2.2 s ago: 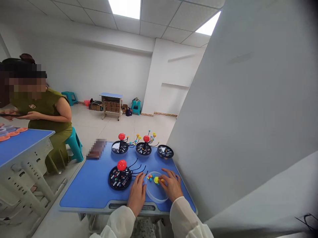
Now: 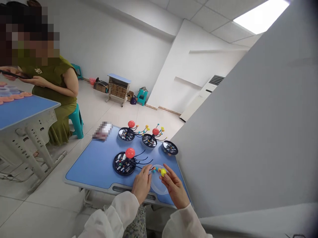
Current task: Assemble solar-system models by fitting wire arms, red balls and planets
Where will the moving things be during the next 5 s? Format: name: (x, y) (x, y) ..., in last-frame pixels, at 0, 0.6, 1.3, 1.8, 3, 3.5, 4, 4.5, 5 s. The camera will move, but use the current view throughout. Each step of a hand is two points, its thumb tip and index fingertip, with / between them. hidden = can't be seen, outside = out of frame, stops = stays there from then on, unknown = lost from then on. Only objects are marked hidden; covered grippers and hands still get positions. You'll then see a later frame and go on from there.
solar-system model with black base, red sun and wire arms: (126, 162) (126, 162) (126, 163) (127, 163) (129, 155) (130, 152) stops
yellow ringed planet: (163, 172) (155, 169) (153, 168) (153, 171) (153, 169) (146, 172) (147, 169) stops
left hand: (150, 172)/(153, 164) (152, 170)/(156, 171) (152, 170)/(157, 172) (153, 171)/(158, 172) (150, 170)/(155, 170) (145, 174)/(146, 174) (140, 162)/(145, 163) (148, 164)/(149, 165) (149, 163)/(151, 166)
right hand: (165, 173)/(163, 164) (157, 169)/(155, 163) (155, 170)/(150, 164) (153, 173)/(151, 169) (162, 165)/(159, 166) (157, 170)/(154, 169) (155, 167)/(151, 166) (156, 161)/(152, 159) (152, 160)/(149, 157)

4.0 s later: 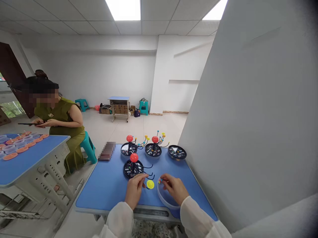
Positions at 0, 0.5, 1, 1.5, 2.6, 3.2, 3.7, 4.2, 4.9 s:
yellow ringed planet: (151, 184) (151, 184) (151, 184) (151, 184) (151, 184) (151, 184) (154, 179) (146, 184) (152, 193)
small blue planet: hidden (153, 173) (147, 173) (146, 172) (145, 173) (144, 173) (149, 170) (155, 170) (155, 170)
left hand: (144, 176)/(150, 176) (154, 177)/(156, 178) (154, 176)/(158, 179) (154, 175)/(158, 176) (153, 176)/(158, 179) (152, 177)/(158, 180) (150, 186)/(155, 183) (146, 187)/(147, 191) (148, 194)/(152, 197)
right hand: (162, 179)/(158, 179) (158, 172)/(156, 171) (154, 171)/(153, 169) (153, 170)/(152, 169) (152, 172)/(151, 173) (152, 173)/(151, 174) (154, 172)/(150, 170) (162, 170)/(158, 169) (165, 181)/(159, 180)

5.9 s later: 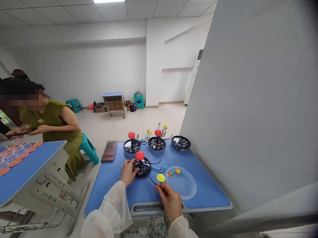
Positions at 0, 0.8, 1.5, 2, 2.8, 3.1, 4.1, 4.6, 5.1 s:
solar-system model with black base, red sun and wire arms: (142, 166) (138, 168) (139, 178) stops
yellow ringed planet: (161, 178) (166, 178) (166, 180) (167, 181) (166, 179) (167, 177) (166, 167) stops
left hand: (137, 167)/(138, 160) (138, 167)/(139, 164) (138, 176)/(141, 174) (138, 175)/(141, 173) (138, 173)/(140, 173) (137, 173)/(140, 171) (142, 186)/(145, 183) (156, 184)/(159, 182) (153, 190)/(156, 187)
right hand: (156, 184)/(156, 188) (159, 182)/(158, 181) (157, 182)/(155, 182) (156, 180)/(155, 182) (154, 178)/(153, 179) (158, 177)/(156, 178) (175, 169)/(171, 170) (177, 170)/(173, 170) (180, 173)/(175, 170)

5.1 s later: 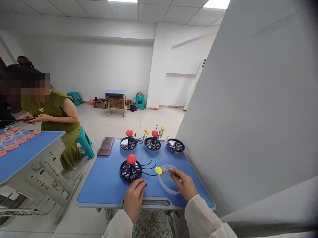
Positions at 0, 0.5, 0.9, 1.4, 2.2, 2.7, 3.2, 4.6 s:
orange planet ball: (170, 170) (170, 170) (171, 170) (168, 176) (160, 178) (156, 176) (153, 177) (151, 189)
left hand: (144, 186)/(147, 183) (150, 176)/(153, 175) (153, 176)/(155, 177) (154, 178)/(158, 179) (155, 178)/(159, 180) (155, 178)/(160, 181) (155, 178)/(160, 182) (135, 179)/(136, 177)
right hand: (171, 172)/(167, 170) (177, 176)/(171, 173) (172, 169)/(169, 172) (171, 177)/(167, 170) (162, 178)/(161, 172) (159, 174)/(158, 171) (155, 177)/(155, 172) (184, 174)/(182, 172)

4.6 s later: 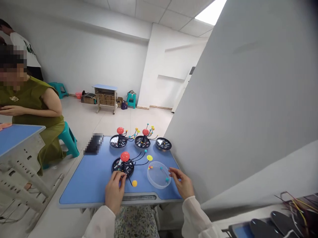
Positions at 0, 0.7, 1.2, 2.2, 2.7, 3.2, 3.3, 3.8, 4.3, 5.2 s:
solar-system model with black base, red sun and wire arms: (123, 166) (124, 170) (124, 174) (121, 173) (122, 173) (121, 173) (122, 173) (121, 173) (124, 173) (124, 174)
tiny blue planet: (161, 169) (160, 167) (160, 165) (129, 170) (128, 171) (128, 173) (127, 174) (127, 177) (130, 172) (130, 171)
small teal planet: (167, 180) (167, 180) (167, 180) (167, 180) (167, 180) (167, 180) (167, 180) (167, 180) (167, 180) (143, 165)
left hand: (125, 176)/(126, 174) (121, 168)/(123, 166) (119, 173)/(118, 174) (130, 174)/(134, 172) (129, 174)/(134, 173) (129, 174)/(134, 174) (129, 173)/(135, 174) (129, 173)/(134, 175) (130, 175)/(132, 172) (120, 163)/(121, 155)
right hand: (171, 170)/(169, 168) (163, 165)/(161, 169) (160, 165)/(156, 164) (130, 168)/(130, 167) (130, 168)/(129, 168) (131, 170)/(127, 172) (131, 170)/(127, 173) (128, 171)/(126, 174) (168, 170)/(165, 172) (144, 164)/(141, 161)

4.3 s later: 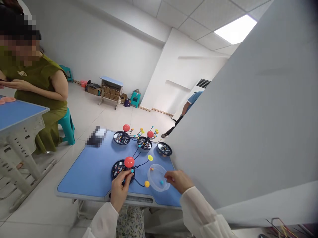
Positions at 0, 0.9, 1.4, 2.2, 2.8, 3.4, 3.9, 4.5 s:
small teal planet: (161, 183) (146, 166) (148, 163) (142, 159) (147, 159) (151, 167) (143, 164) (141, 166)
left hand: (130, 174)/(132, 171) (123, 160)/(124, 152) (122, 151)/(124, 146) (138, 155)/(141, 152) (130, 185)/(135, 183) (132, 181)/(140, 165) (137, 176)/(140, 167) (134, 174)/(138, 164)
right hand: (168, 176)/(164, 176) (148, 165)/(144, 162) (150, 162)/(146, 159) (143, 158)/(142, 156) (150, 156)/(145, 154) (153, 166)/(148, 162) (143, 163)/(141, 160) (141, 165)/(138, 162)

